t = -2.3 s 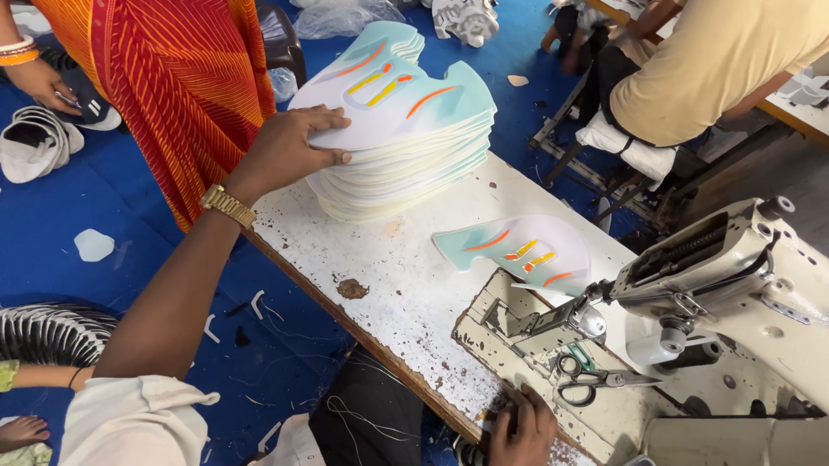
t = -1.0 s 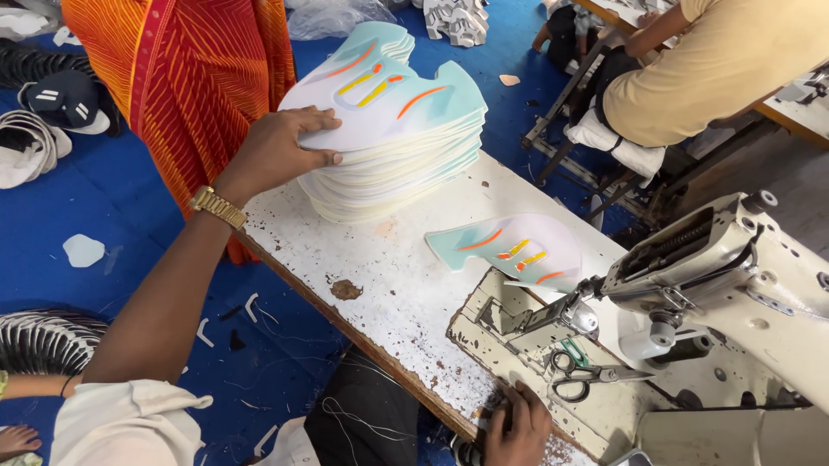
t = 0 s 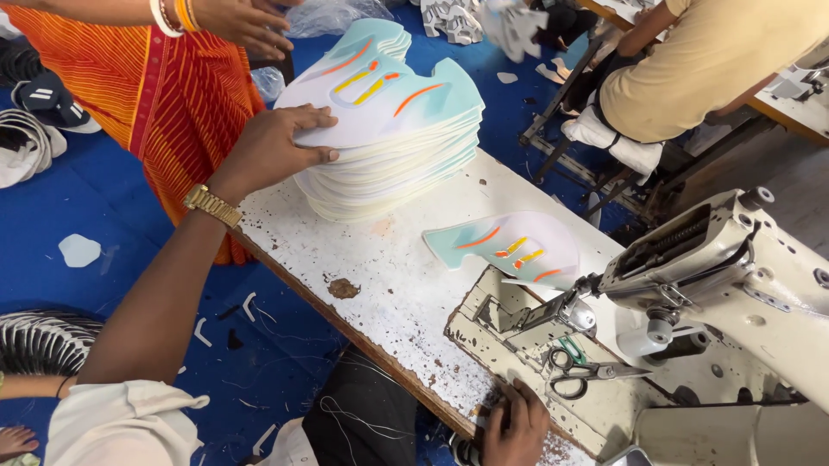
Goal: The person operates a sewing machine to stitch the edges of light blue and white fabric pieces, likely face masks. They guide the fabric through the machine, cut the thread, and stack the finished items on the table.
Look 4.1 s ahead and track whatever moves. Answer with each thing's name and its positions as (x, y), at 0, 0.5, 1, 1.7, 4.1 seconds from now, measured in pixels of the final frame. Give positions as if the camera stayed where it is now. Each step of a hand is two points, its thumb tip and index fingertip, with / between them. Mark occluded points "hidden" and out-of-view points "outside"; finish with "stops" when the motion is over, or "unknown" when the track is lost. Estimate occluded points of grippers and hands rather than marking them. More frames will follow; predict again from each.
light blue and white fabric piece: (364, 83) (362, 82) (363, 80) (381, 61) (437, 402)
left hand: (337, 161)/(333, 126) (334, 151)/(330, 123) (325, 133)/(334, 116) (308, 90)/(313, 71) (500, 395)/(533, 339)
right hand: (503, 403)/(506, 385) (504, 402)/(506, 384) (504, 402)/(507, 384) (503, 400)/(507, 381) (521, 464)/(519, 445)

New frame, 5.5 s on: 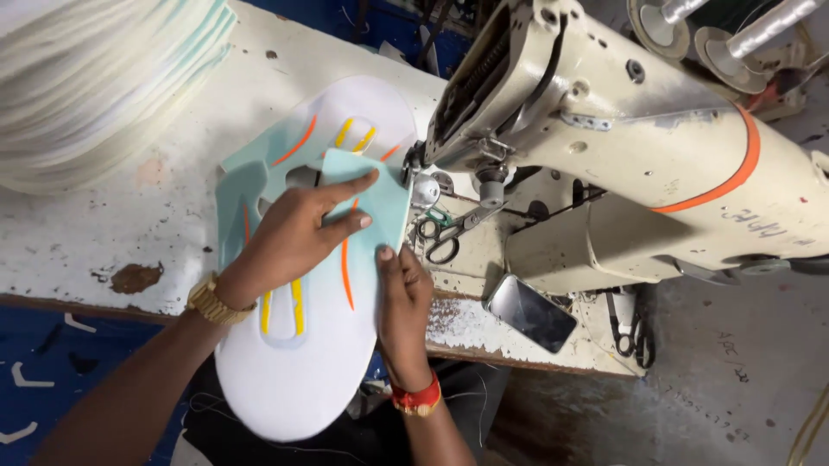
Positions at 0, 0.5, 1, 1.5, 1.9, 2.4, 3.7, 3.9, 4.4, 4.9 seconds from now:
light blue and white fabric piece: (352, 137) (352, 137) (374, 119) hidden hidden hidden hidden hidden hidden hidden
light blue and white fabric piece: (291, 278) (298, 263) (304, 251) (296, 264) (306, 219) (322, 144) (303, 221) (317, 200) (332, 138) (335, 74)
left hand: (366, 221)/(374, 171) (379, 207)/(389, 163) (389, 186)/(398, 140) (347, 228)/(378, 181) (359, 190)/(382, 139) (360, 115)/(369, 69) (280, 248)/(270, 209) (329, 263)/(302, 197) (359, 218)/(328, 140) (364, 149)/(334, 71)
right hand: (387, 255)/(369, 264) (450, 225)/(430, 232) (448, 138)/(440, 120) (391, 333)/(386, 351) (371, 317)/(358, 334) (387, 245)/(372, 259) (396, 220)/(384, 223) (391, 236)/(375, 250) (475, 262)/(480, 241) (659, 307)/(684, 273)

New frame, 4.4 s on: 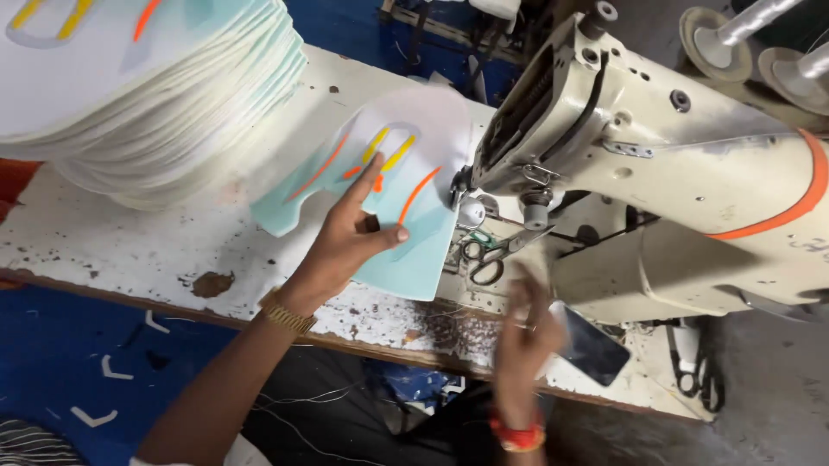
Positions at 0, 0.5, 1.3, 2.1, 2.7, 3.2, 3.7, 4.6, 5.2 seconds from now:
light blue and white fabric piece: (382, 158) (390, 97) (401, 138) (410, 161) (410, 161) (410, 161) (410, 161) (409, 134) hidden
light blue and white fabric piece: (54, 13) (54, 13) (54, 13) (58, 21) (330, 318) (361, 339) (336, 294) (336, 255) (339, 258)
left hand: (404, 238)/(380, 160) (414, 171)/(391, 96) (419, 162)/(397, 113) outside (363, 452)/(354, 407) (426, 293)/(428, 230) (410, 245)/(415, 187) (425, 205)/(435, 158) (380, 233)/(406, 171)
right hand: (516, 291)/(523, 269) (720, 359)/(752, 324) (493, 319)/(518, 293) (417, 329)/(420, 307) (380, 321)/(371, 316) (423, 349)/(410, 343) (409, 297)/(393, 296) (480, 210)/(482, 198) (505, 245)/(481, 244)

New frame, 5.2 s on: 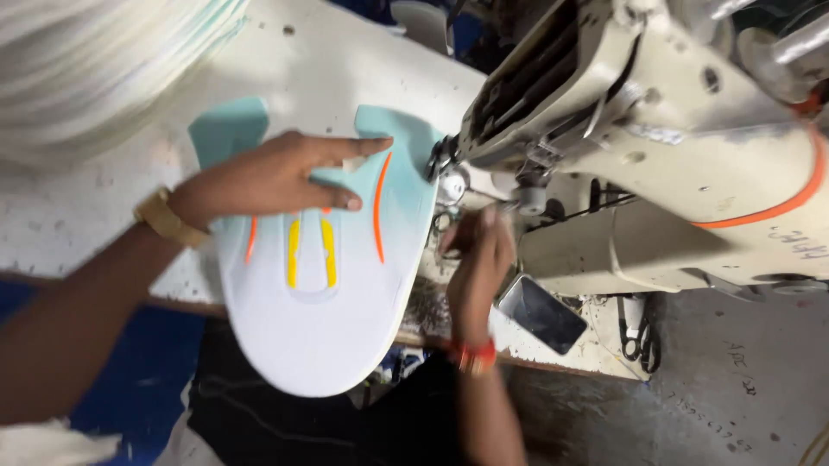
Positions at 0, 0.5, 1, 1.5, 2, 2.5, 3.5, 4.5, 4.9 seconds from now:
light blue and white fabric piece: (311, 237) (321, 189) (329, 119) (300, 120) (278, 176) (299, 189) (351, 77) (374, 114) (366, 118)
left hand: (356, 209)/(382, 138) (370, 166)/(395, 121) (368, 94)/(348, 73) (312, 87)/(296, 82) (258, 182)/(235, 128) (285, 230)/(275, 177) (381, 154)/(350, 67) (382, 146)/(371, 94) outside
right hand: (486, 217)/(461, 216) (369, 304)/(356, 325) (400, 229)/(382, 235) (402, 201)/(387, 221) (401, 199)/(386, 210) (402, 193)/(392, 224) (678, 311)/(714, 281) (478, 291)/(505, 264) (393, 310)/(402, 276)

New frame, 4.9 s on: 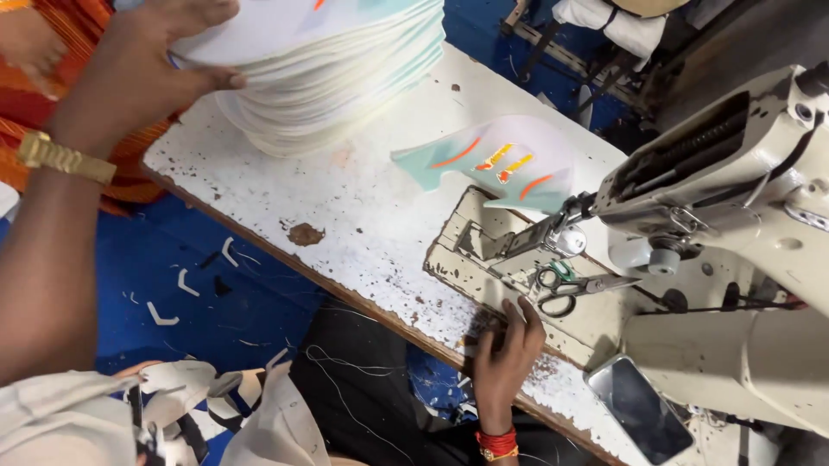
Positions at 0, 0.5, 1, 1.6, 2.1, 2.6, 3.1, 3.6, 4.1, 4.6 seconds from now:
light blue and white fabric piece: (503, 163) (503, 163) (503, 163) (503, 163) (503, 163) (503, 163) (544, 121) (560, 141) (561, 134) (604, 94)
light blue and white fabric piece: (266, 16) (318, 45) (415, 294) (447, 280) (453, 261) (461, 236) (476, 239) (464, 241) (459, 221) (468, 246)
left hand: (246, 81)/(232, 8) (285, 185)/(292, 170) (443, 331)/(435, 267) (530, 249)/(551, 191) (545, 229)/(566, 177) (558, 205)/(577, 168) (564, 200)/(585, 177) (558, 222)/(580, 194) (552, 213)/(570, 192) (536, 231)/(563, 203)
right hand: (491, 330)/(510, 301) (464, 318)/(473, 289) (469, 302)/(465, 288) (534, 279)/(509, 277) (540, 272)/(515, 281) (557, 211)/(563, 193) (573, 187)/(585, 167) (563, 205)/(581, 189) (575, 202)/(578, 192) (616, 227)/(596, 232)

